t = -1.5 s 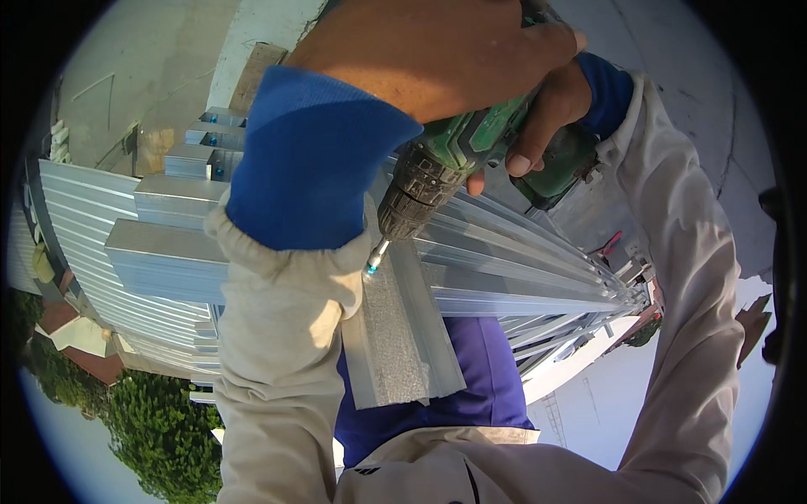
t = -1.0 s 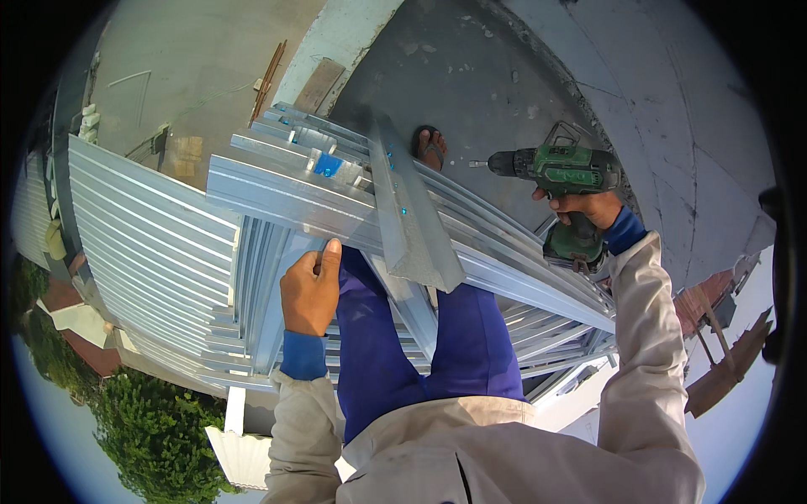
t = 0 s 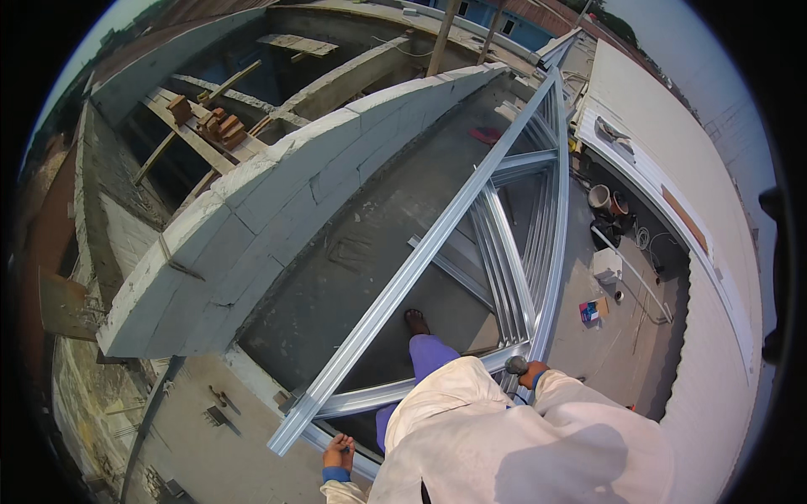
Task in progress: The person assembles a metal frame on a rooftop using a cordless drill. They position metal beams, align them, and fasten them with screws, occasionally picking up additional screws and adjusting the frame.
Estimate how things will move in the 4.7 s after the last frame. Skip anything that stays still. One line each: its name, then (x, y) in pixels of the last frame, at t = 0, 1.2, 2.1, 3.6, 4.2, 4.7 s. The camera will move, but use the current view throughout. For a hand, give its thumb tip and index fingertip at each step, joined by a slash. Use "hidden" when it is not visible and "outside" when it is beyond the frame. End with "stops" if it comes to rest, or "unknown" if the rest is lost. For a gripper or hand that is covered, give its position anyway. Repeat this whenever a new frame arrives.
green cordless drill: (518, 367) (550, 274) (559, 250) (637, 256) (654, 259) (641, 226)
blue self-drilling screw: hidden hidden (533, 223) (630, 224) (640, 234) (633, 206)
left hand: (343, 442)/(341, 434) (476, 257)/(474, 257) (535, 217)/(536, 224) (616, 227)/(615, 232) (581, 149)/(576, 144) (591, 176)/(593, 180)
right hand: (521, 380)/(524, 376) (555, 291)/(547, 261) (556, 254)/(566, 242) (633, 261)/(634, 255) (652, 264)/(652, 254) (639, 228)/(640, 225)

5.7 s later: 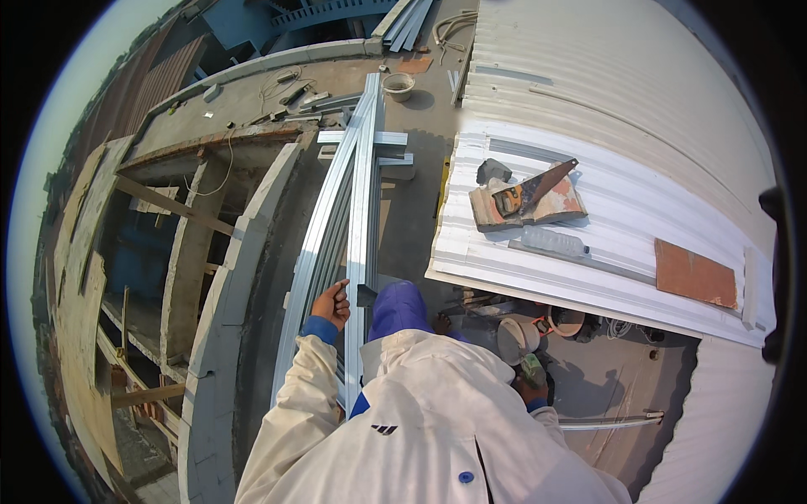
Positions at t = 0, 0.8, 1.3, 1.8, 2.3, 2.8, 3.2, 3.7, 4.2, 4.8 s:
green cordless drill: (532, 370) (490, 261) (482, 231) (494, 168) (464, 84) (405, 73) (394, 71) (377, 70) (348, 66) (325, 126)
blue self-drilling screw: hidden hidden hidden hidden hidden hidden (371, 93) (365, 102) (348, 103) (339, 124)
left hand: (338, 282)/(346, 280) (327, 206)/(335, 206) (393, 152)/(395, 160) (341, 199)/(338, 203) (384, 131)/(387, 138) (352, 151)/(354, 160) (336, 158)/(338, 166) (339, 158)/(345, 163) (341, 154)/(347, 157) (338, 152)/(344, 155)
right hand: (517, 378)/(525, 372) (471, 267)/(482, 273) (463, 234)/(474, 242) (485, 175)/(492, 175) (463, 91)/(467, 90) (407, 78)/(403, 77) (396, 74)/(388, 74) (380, 72)/(375, 77) (353, 69)/(352, 72) (329, 114)/(332, 120)

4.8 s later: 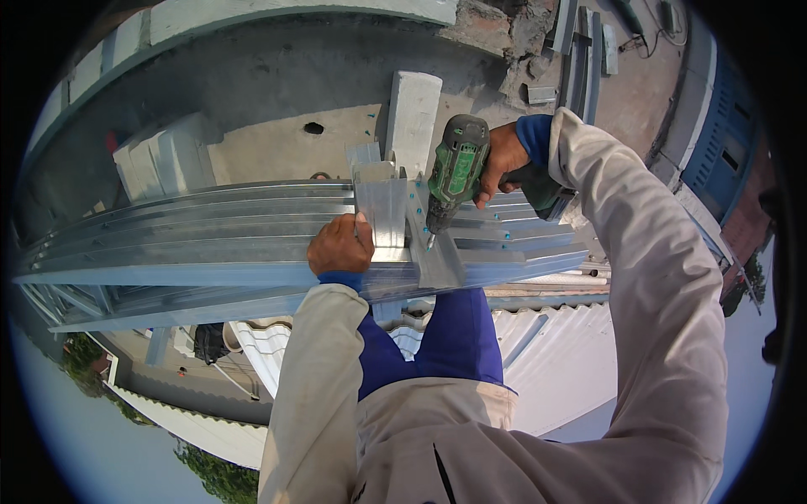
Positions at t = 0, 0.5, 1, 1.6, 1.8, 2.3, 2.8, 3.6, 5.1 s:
right hand: (487, 202)/(470, 201) (486, 204)/(473, 203) (488, 214)/(474, 204) (489, 212)/(484, 206) (483, 209)/(487, 203) (488, 212)/(474, 204) (486, 211)/(481, 204) (482, 210)/(486, 204) (485, 211)/(475, 203)

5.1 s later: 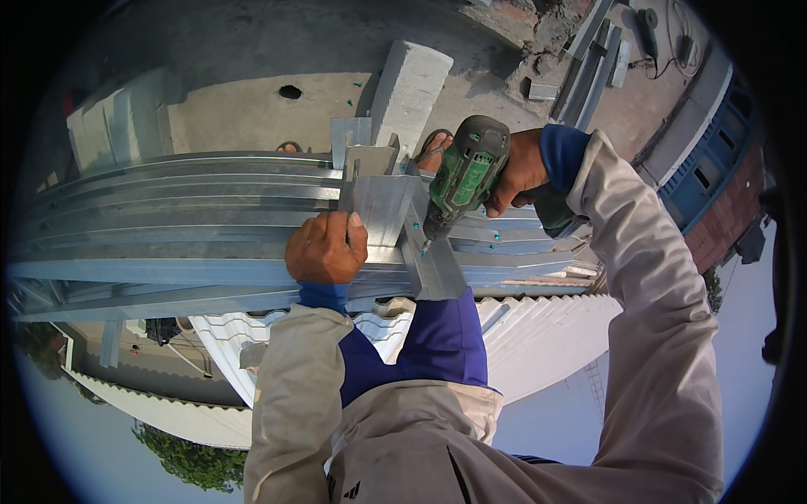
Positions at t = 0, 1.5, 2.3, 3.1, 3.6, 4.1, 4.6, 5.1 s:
green cordless drill: (468, 173) hidden (553, 209) (544, 206) (539, 197) (533, 193) (513, 108) (544, 368)
blue self-drilling screw: hidden hidden hidden hidden hidden hidden (362, 131) (359, 339)
left hand: (351, 216)/(343, 222) (586, 171)/(559, 137) (539, 164)/(521, 159) (531, 156)/(519, 151) (526, 148)/(512, 145) (527, 141)/(504, 137) (386, 138)/(391, 97) (363, 323)/(373, 312)
right hand: (494, 221)/(481, 208) (510, 225)/(494, 219) (505, 217)/(488, 214) (501, 214)/(484, 213) (502, 212)/(483, 212) (497, 208)/(478, 209) (528, 174)/(500, 154) (520, 388)/(521, 360)

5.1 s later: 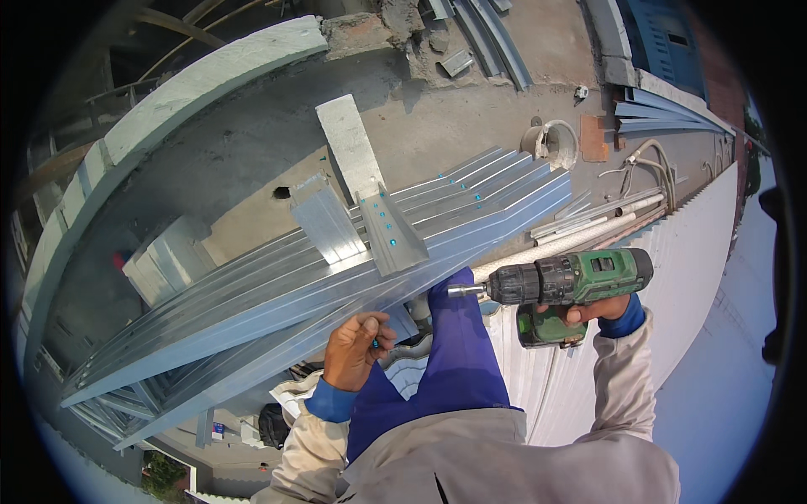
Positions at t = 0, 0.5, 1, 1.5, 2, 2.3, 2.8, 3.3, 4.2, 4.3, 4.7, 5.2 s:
green cordless drill: (580, 278) (576, 314) (604, 327) (608, 367) (641, 387) (658, 379) (719, 258) (715, 190) (592, 103) (560, 101) (526, 98) (547, 98)
blue self-drilling screw: (375, 343) (467, 330) (506, 372) (496, 399) (559, 398) (576, 376) (654, 274) (643, 204) (530, 175) (514, 180) (482, 176) (485, 152)
left hand: (369, 325)/(381, 314) (457, 316)/(463, 303) (496, 373)/(483, 351) (487, 407)/(481, 397) (551, 405)/(555, 390) (570, 383)/(572, 371) (651, 285)/(648, 266) (512, 233)/(503, 231) (486, 212)/(467, 222) (487, 215)/(470, 224) (498, 224)/(476, 261) (495, 245)/(490, 253)
right hand: (566, 321)/(544, 284) (570, 345)/(552, 326) (608, 359)/(589, 348) (610, 392)/(595, 376) (628, 406)/(629, 392) (654, 384)/(655, 374) (713, 276)/(712, 260) (711, 221)/(700, 201) (613, 135)/(591, 128) (583, 128)/(562, 126) (547, 122)/(528, 123) (561, 121)/(544, 119)

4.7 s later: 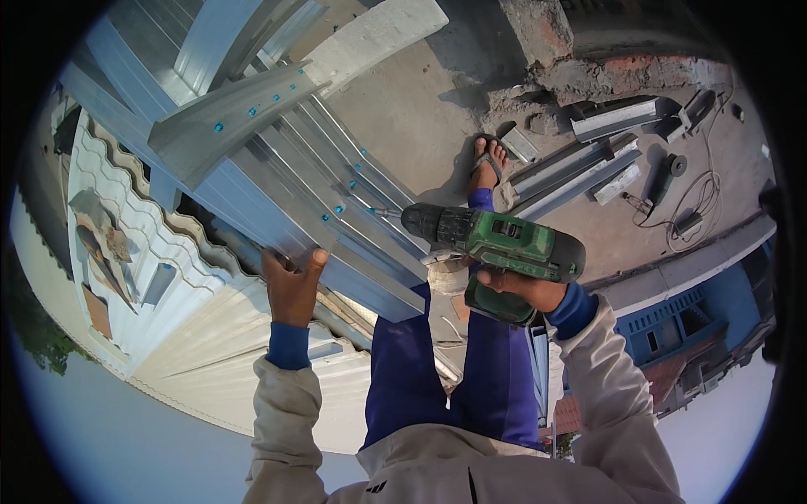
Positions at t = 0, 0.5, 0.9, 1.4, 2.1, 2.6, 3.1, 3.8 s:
green cordless drill: (507, 246) (512, 267) (488, 266) (457, 231) (477, 228) (473, 227) (460, 219) (452, 212)
blue self-drilling screw: (373, 210) (412, 202) (389, 206) (338, 237) (334, 252) (332, 247) (328, 238) (326, 230)
left hand: (324, 249)/(275, 238) (297, 256)/(293, 249) (280, 262)/(287, 245) (302, 264)/(306, 247) (321, 271)/(313, 254) (324, 271)/(313, 256) (327, 274)/(314, 257) (331, 280)/(310, 256)
right hand: (483, 282)/(472, 254) (488, 291)/(484, 268) (469, 293)/(468, 271) (460, 261)/(451, 226) (478, 227)/(450, 213) (467, 230)/(426, 211) (462, 225)/(414, 204) (450, 217)/(413, 201)

